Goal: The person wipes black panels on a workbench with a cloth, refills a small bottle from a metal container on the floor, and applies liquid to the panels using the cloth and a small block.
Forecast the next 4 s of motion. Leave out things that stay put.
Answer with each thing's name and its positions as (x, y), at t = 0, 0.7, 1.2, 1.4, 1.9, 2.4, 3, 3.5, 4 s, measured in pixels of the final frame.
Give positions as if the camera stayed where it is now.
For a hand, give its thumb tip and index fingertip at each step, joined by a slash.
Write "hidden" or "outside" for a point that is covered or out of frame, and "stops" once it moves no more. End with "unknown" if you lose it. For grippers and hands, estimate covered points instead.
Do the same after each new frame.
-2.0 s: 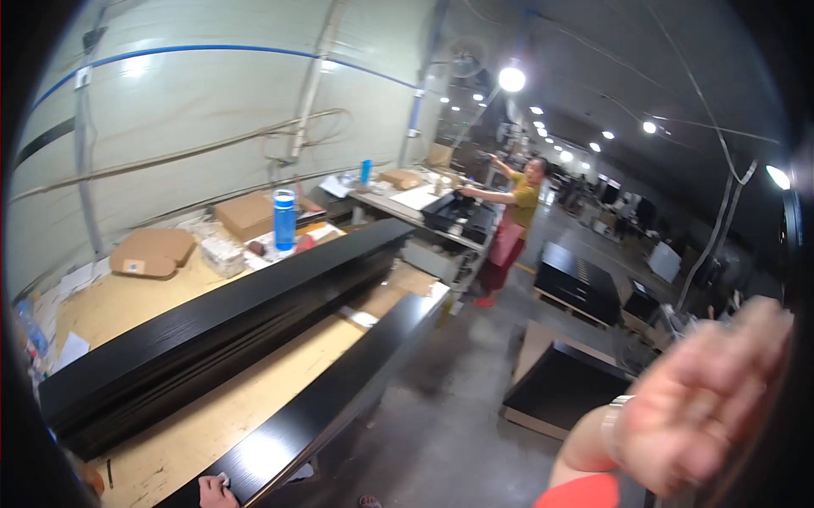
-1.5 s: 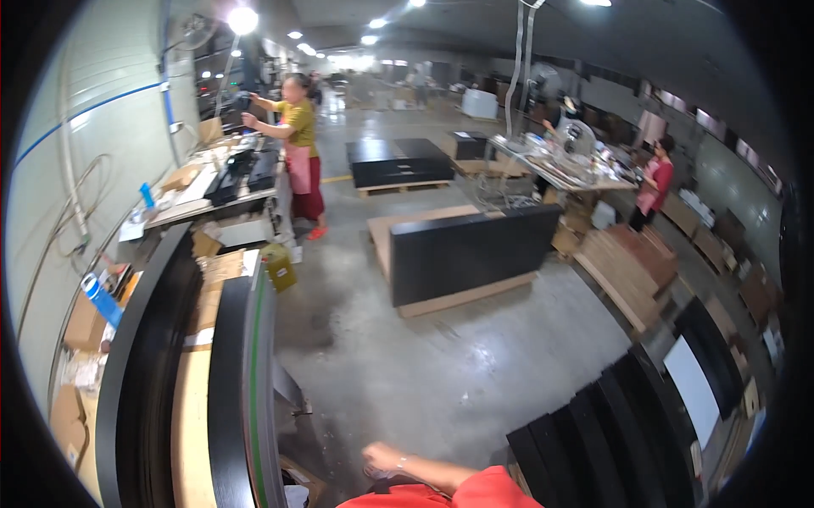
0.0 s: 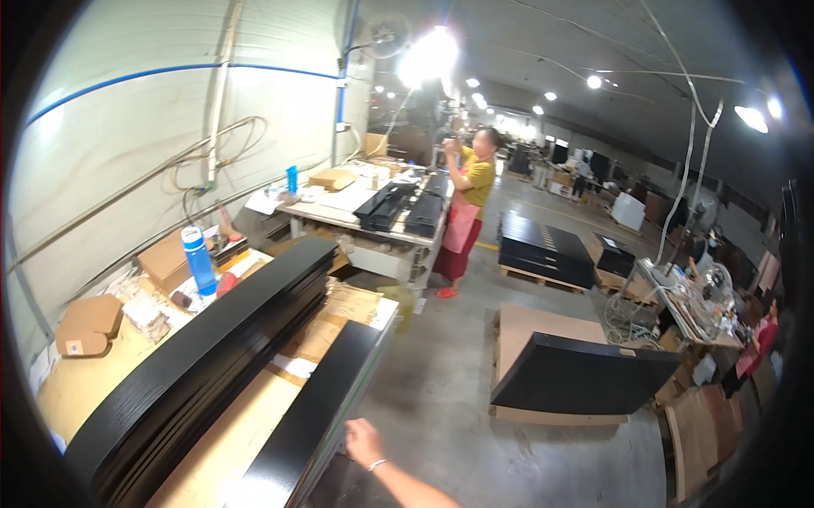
white wiping cloth: hidden outside outside (277, 498) outside outside (282, 459) (287, 425) (292, 437)
long black panel: (303, 425) (303, 425) outside outside outside outside (290, 463) (311, 417) (290, 444)
left hand: outside outside outside (245, 478)/(235, 470) outside outside (303, 480)/(282, 461) (317, 454)/(299, 432) (316, 463)/(296, 438)
right hand: (351, 431)/(347, 423) (281, 479)/(272, 470) (282, 455)/(269, 445) (302, 407)/(295, 397) (298, 400)/(293, 393) (304, 404)/(295, 398) (296, 415)/(292, 407) (289, 420)/(286, 416) (322, 412)/(317, 399)

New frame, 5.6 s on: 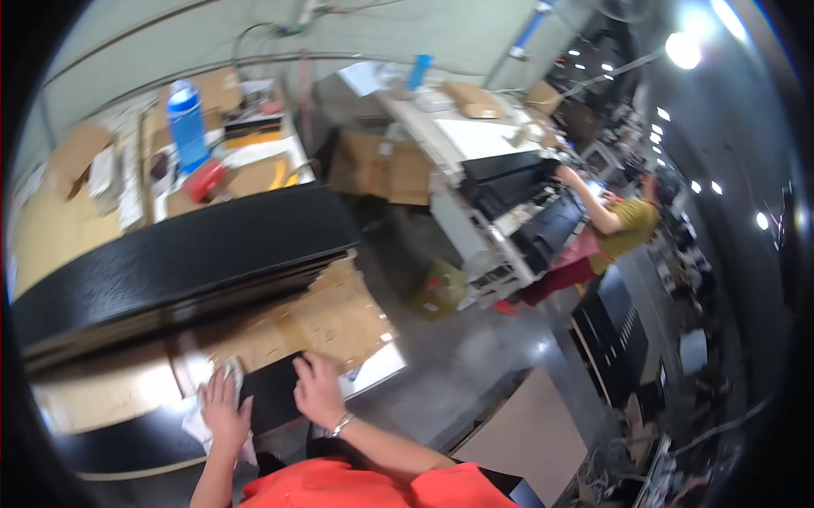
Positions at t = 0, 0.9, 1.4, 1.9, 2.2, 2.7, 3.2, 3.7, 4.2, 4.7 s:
white wiping cloth: (216, 406) (235, 374) (273, 383) (275, 383) (278, 389) (187, 419) (198, 425) (134, 452) (107, 448) hidden
long black panel: (159, 438) (249, 385) (222, 381) (218, 381) (215, 384) (210, 396) (165, 431) (152, 422) (134, 428) (117, 415)
left hand: (248, 405)/(231, 375) (249, 392)/(241, 363) (291, 413)/(293, 377) (288, 415)/(294, 377) (286, 417)/(290, 385) (186, 436)/(175, 412) (220, 430)/(210, 415) (150, 445)/(137, 428) (111, 443)/(103, 429) unknown
right hand: (302, 383)/(299, 359) (303, 379)/(304, 356) (299, 376)/(303, 353) (299, 375)/(302, 353) (301, 375)/(303, 352) (306, 377)/(306, 353) (318, 377)/(314, 355) (341, 355)/(339, 337) (172, 448)/(146, 405) (153, 460)/(124, 419)

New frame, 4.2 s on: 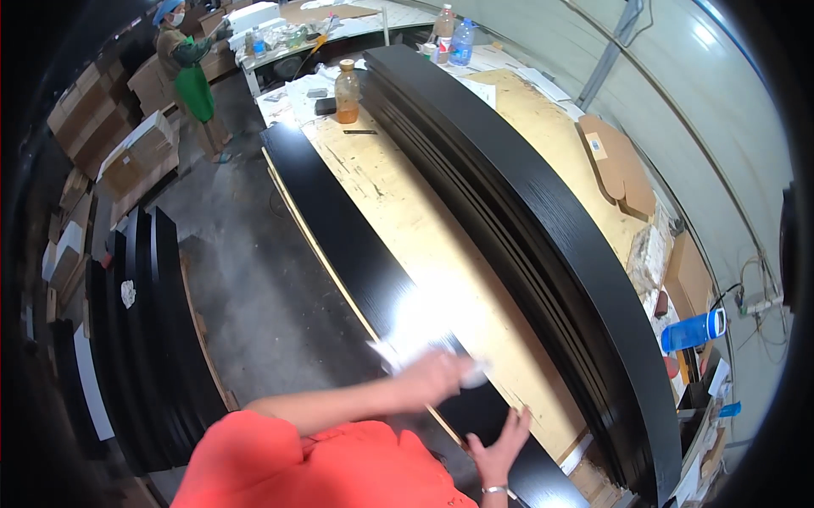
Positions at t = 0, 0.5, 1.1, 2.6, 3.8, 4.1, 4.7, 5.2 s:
white wiping cloth: (426, 359) (304, 212) (367, 359) (478, 307) (511, 449) (521, 442) (595, 482) (531, 385)
long black panel: (401, 320) (402, 292) (404, 304) (539, 220) (616, 345) stops
left hand: (442, 370)/(456, 358) (320, 211)/(317, 216) (369, 335)/(373, 337) (482, 265)/(489, 271) (506, 442)/(528, 436) (521, 429)/(527, 426) (475, 375)/(477, 373) (517, 406)/(532, 393)
right hand: (474, 440)/(516, 413) (442, 417)/(482, 384) (439, 416)/(475, 382) (620, 382)/(647, 349) (479, 489)/(498, 481) (514, 447)/(548, 431) (577, 483)/(597, 472) (510, 453)/(515, 446)

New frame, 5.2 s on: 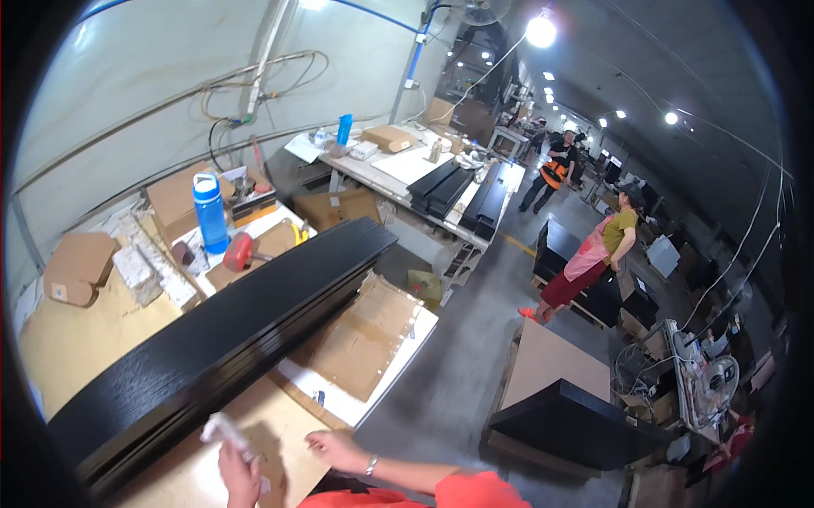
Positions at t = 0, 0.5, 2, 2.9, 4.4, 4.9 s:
white wiping cloth: (232, 444) (145, 480) outside outside hidden hidden
left hand: (254, 457)/(241, 441) (153, 499)/(142, 489) outside outside unknown
right hand: (308, 450)/(303, 441) outside outside outside outside outside

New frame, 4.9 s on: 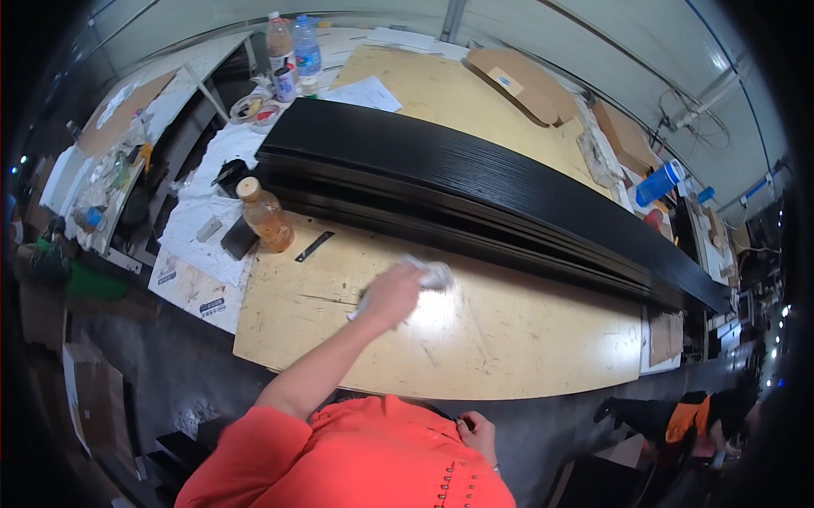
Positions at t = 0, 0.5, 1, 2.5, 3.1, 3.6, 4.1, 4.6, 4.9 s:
white wiping cloth: (417, 281) (436, 279) (474, 274) (492, 317) (385, 317) (371, 340) (327, 291) (213, 347) (339, 253)
left hand: (409, 283)/(420, 267) (455, 293)/(466, 278) (477, 288)/(486, 272) (499, 322)/(496, 315) (384, 347)/(386, 340) (356, 346)/(357, 340) (322, 310)/(324, 307) (206, 349)/(194, 346) (363, 280)/(364, 263)
right hand: (459, 420)/(461, 418) (464, 429)/(464, 427) (480, 405)/(481, 399) (448, 446)/(446, 448) (462, 438)/(460, 437) (520, 399)/(520, 395) (478, 375)/(476, 370) (458, 375)/(455, 372) (469, 386)/(466, 381)

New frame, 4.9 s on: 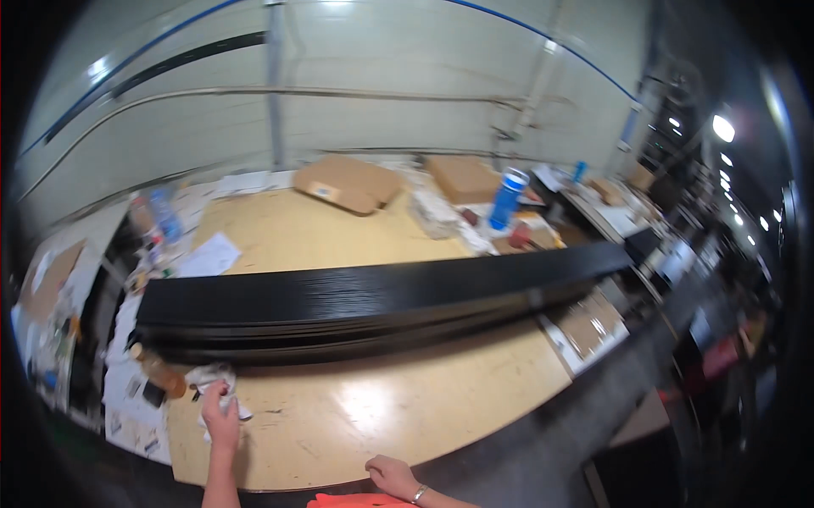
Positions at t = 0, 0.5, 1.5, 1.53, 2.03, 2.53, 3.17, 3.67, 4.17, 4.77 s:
long black panel: (382, 290) (382, 290) (382, 290) (382, 290) (382, 290) (382, 290) (340, 297) (377, 335) (415, 407) (333, 445)
left hand: (232, 404)/(226, 392) (390, 441)/(394, 435) outside outside outside (204, 430)/(203, 426) (166, 315)/(153, 299) (138, 355)/(132, 342) unknown
right hand: (373, 468)/(370, 465) (476, 485)/(474, 481) (377, 466)/(372, 463) (377, 468)/(373, 465) (422, 462)/(417, 459) (432, 363)/(428, 365) (474, 290)/(462, 309) (488, 294)/(482, 295) (510, 375)/(504, 369) (474, 416)/(466, 425)

